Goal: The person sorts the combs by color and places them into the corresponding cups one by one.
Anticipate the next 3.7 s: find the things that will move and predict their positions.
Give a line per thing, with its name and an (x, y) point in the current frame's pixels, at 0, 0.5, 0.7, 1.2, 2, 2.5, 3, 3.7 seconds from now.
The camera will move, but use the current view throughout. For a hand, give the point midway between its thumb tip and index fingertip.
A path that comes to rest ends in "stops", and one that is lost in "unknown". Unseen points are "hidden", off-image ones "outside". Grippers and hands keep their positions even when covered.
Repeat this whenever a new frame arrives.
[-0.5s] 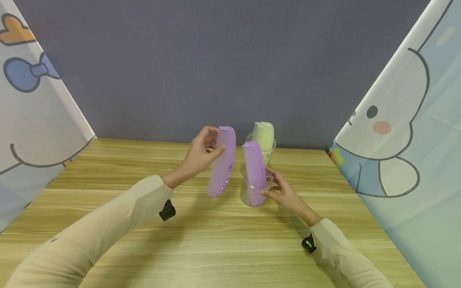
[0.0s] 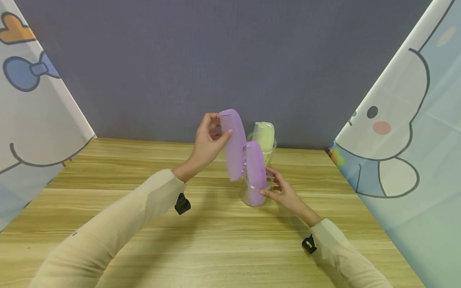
purple comb: (236, 145) (251, 149) (253, 153) (255, 164) (257, 172) stops
left hand: (226, 125) (237, 125) (241, 130) (245, 143) (248, 155) (246, 152) stops

